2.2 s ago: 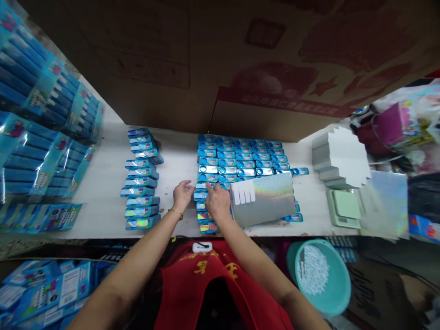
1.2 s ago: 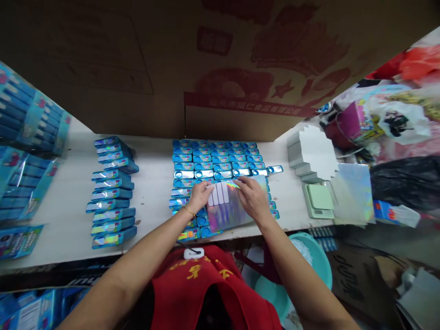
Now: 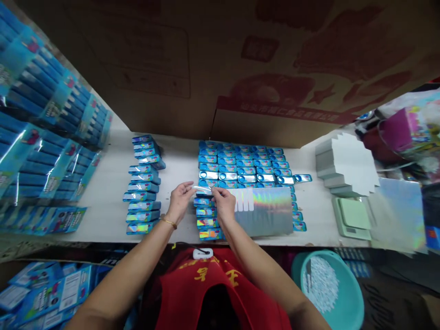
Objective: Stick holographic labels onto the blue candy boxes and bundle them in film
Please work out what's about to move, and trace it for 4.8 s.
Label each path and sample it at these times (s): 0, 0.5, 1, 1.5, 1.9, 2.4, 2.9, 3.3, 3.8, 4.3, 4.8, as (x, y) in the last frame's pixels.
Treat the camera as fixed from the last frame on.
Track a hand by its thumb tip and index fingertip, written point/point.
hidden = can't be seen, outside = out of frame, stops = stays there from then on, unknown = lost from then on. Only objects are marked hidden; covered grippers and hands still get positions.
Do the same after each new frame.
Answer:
holographic label sheet: (261, 211) (261, 211) (261, 211) (251, 209) (265, 208) (255, 207) (255, 207) (255, 207) (255, 207) (254, 210) (259, 209)
holographic label strip: hidden hidden hidden hidden (266, 196) (230, 181) (206, 175) stops
left hand: (197, 189)/(194, 182) (197, 181)/(194, 177) (195, 182)/(194, 177) (240, 185)/(238, 185) (236, 183)/(235, 185) (221, 182)/(218, 176) (199, 174)/(194, 169) (196, 171)/(193, 167) (197, 170)/(196, 166) (241, 186)/(240, 187) (238, 182)/(238, 179)
right hand: (214, 187)/(213, 188) (212, 182)/(210, 183) (212, 193)/(208, 184) (263, 191)/(259, 186) (275, 197)/(271, 198) (242, 181)/(242, 184) (215, 172)/(214, 175) (211, 172)/(211, 175) (217, 178)/(212, 173) (263, 192)/(257, 186) (276, 181)/(274, 186)

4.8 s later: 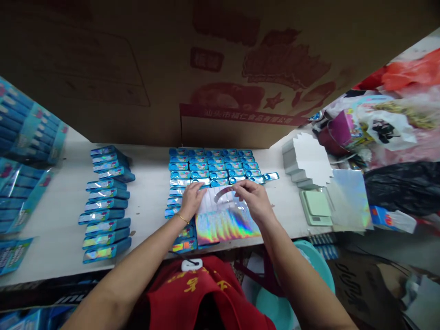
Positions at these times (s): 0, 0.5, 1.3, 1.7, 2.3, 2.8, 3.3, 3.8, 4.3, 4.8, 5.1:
holographic label strip: (224, 192) (184, 185) (179, 176) (182, 175) (177, 175) stops
holographic label strip: hidden hidden hidden hidden hidden (217, 176) (175, 173) (172, 167) (176, 167) stops
left hand: (207, 189)/(208, 186) (173, 185)/(171, 180) (170, 174)/(168, 170) (172, 172)/(173, 169) (216, 190)/(215, 192) (205, 177)/(207, 174) (168, 172)/(166, 167) (166, 165)/(164, 161) (168, 167)/(167, 164) (206, 179)/(206, 179) (226, 188)/(225, 191)
right hand: (236, 186)/(236, 190) (193, 181)/(194, 182) (186, 174)/(186, 174) (195, 176)/(189, 170) (235, 191)/(230, 186) (227, 172)/(226, 173) (184, 168)/(184, 169) (181, 164)/(179, 166) (184, 169)/(183, 164) (226, 172)/(219, 164) (246, 185)/(240, 177)

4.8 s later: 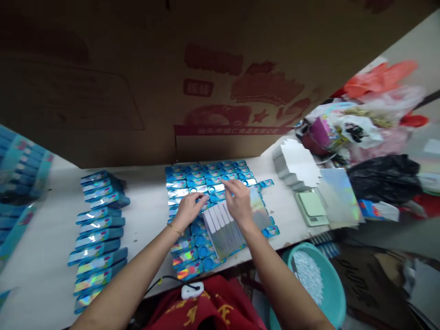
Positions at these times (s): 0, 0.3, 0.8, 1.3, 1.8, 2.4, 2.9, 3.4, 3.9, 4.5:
holographic label sheet: (234, 221) (239, 224) (240, 221) (238, 224) (232, 220) (232, 220) (232, 220) (232, 220) (233, 223) (235, 230)
holographic label strip: hidden hidden hidden (247, 196) (218, 192) (171, 187) (172, 179) stops
left hand: (207, 197)/(206, 196) (227, 203)/(227, 205) (223, 202)/(224, 206) (221, 205)/(222, 207) (201, 197)/(206, 191) (160, 188)/(159, 183) (164, 178)/(161, 175) (165, 186)/(168, 180) (227, 202)/(224, 199) (229, 203)/(230, 205)
right hand: (227, 188)/(219, 181) (246, 196)/(239, 190) (254, 196)/(248, 196) (247, 201)/(244, 200) (229, 189)/(229, 192) (178, 184)/(180, 188) (178, 175)/(178, 178) (183, 183)/(176, 177) (245, 187)/(239, 184) (247, 201)/(240, 197)

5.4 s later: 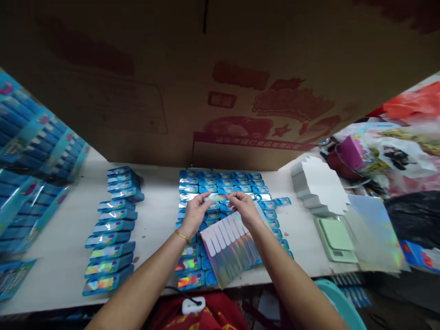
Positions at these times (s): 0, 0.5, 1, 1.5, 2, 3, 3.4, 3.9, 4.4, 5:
holographic label sheet: (235, 244) (235, 244) (235, 244) (235, 244) (235, 244) (235, 244) (235, 244) (235, 244) (236, 239) (246, 242)
long row of blue candy boxes: (189, 238) (189, 238) (189, 238) (189, 238) (189, 238) (175, 241) (150, 238) (149, 233) stops
short row of blue candy boxes: (189, 185) (189, 185) (189, 185) (189, 185) (189, 185) (189, 185) (189, 185) (190, 185) (150, 181) (148, 179)
holographic label strip: (217, 197) (182, 179) (184, 173) (183, 173) (188, 174) (188, 174) (188, 174) hidden hidden hidden
left hand: (213, 199)/(211, 193) (176, 177)/(173, 173) (178, 173)/(177, 168) (174, 177)/(179, 172) (185, 225)/(185, 209) (183, 229)/(188, 217) (158, 222)/(164, 209) (192, 202)/(198, 175) (167, 191)/(160, 169) (247, 217)/(245, 218)
right hand: (227, 195)/(229, 200) (190, 177)/(189, 181) (192, 172)/(191, 173) (192, 177)/(188, 173) (213, 219)/(210, 208) (164, 288)/(172, 250) (132, 291)/(135, 250) (204, 265)/(200, 240) (248, 256)/(246, 238) (264, 213)/(255, 206)

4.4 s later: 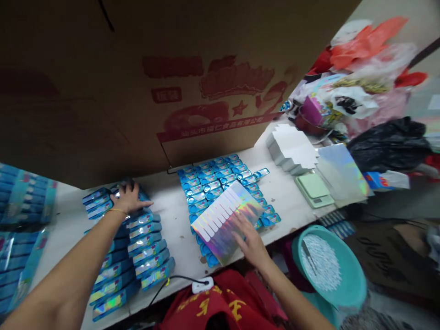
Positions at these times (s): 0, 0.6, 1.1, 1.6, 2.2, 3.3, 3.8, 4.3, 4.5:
holographic label sheet: (227, 221) (238, 220) (246, 213) (238, 212) (238, 212) (238, 212) (242, 213) (244, 212) (247, 213)
holographic label strip: hidden hidden (256, 184) (217, 180) (183, 176) (184, 171) stops
holographic label strip: hidden hidden hidden hidden hidden hidden hidden (269, 173) (239, 177)
left hand: (152, 200)/(138, 181) (231, 199)/(230, 199) (239, 191)/(238, 194) (201, 182)/(206, 181) (176, 176)/(171, 173) (193, 178)/(194, 176) (234, 190)/(232, 195) (235, 192)/(234, 195) (230, 185)/(228, 179)
right hand: (236, 231)/(231, 217) (246, 190)/(237, 186) (265, 187)/(257, 186) (225, 173)/(227, 177) (189, 171)/(189, 173) (215, 164)/(209, 163) (251, 180)/(244, 177) (276, 172)/(271, 173) (251, 173)/(251, 177)

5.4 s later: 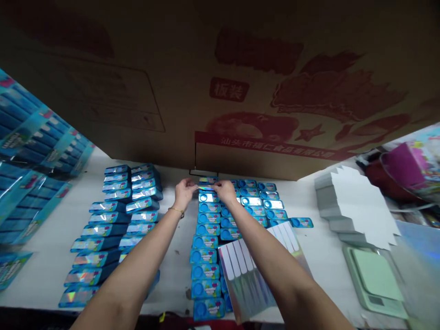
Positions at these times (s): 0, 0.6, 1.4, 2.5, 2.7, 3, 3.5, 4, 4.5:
holographic label sheet: (265, 268) (265, 268) (259, 261) outside outside outside (310, 314) (300, 304) (279, 298)
holographic label strip: hidden hidden hidden hidden hidden hidden hidden (236, 244) (224, 227)
left hand: (198, 185)/(193, 179) (196, 193)/(201, 186) (233, 276)/(216, 243) outside outside (233, 284)/(228, 276) (256, 251)/(252, 252) (242, 245)/(241, 244) (212, 233)/(212, 225)
right hand: (213, 186)/(213, 187) (214, 194)/(208, 186) (307, 271)/(304, 256) (271, 329)/(252, 318) outside/(282, 325) (346, 299)/(332, 295) (261, 243)/(255, 232) (245, 251)/(234, 243) (239, 226)/(238, 230)

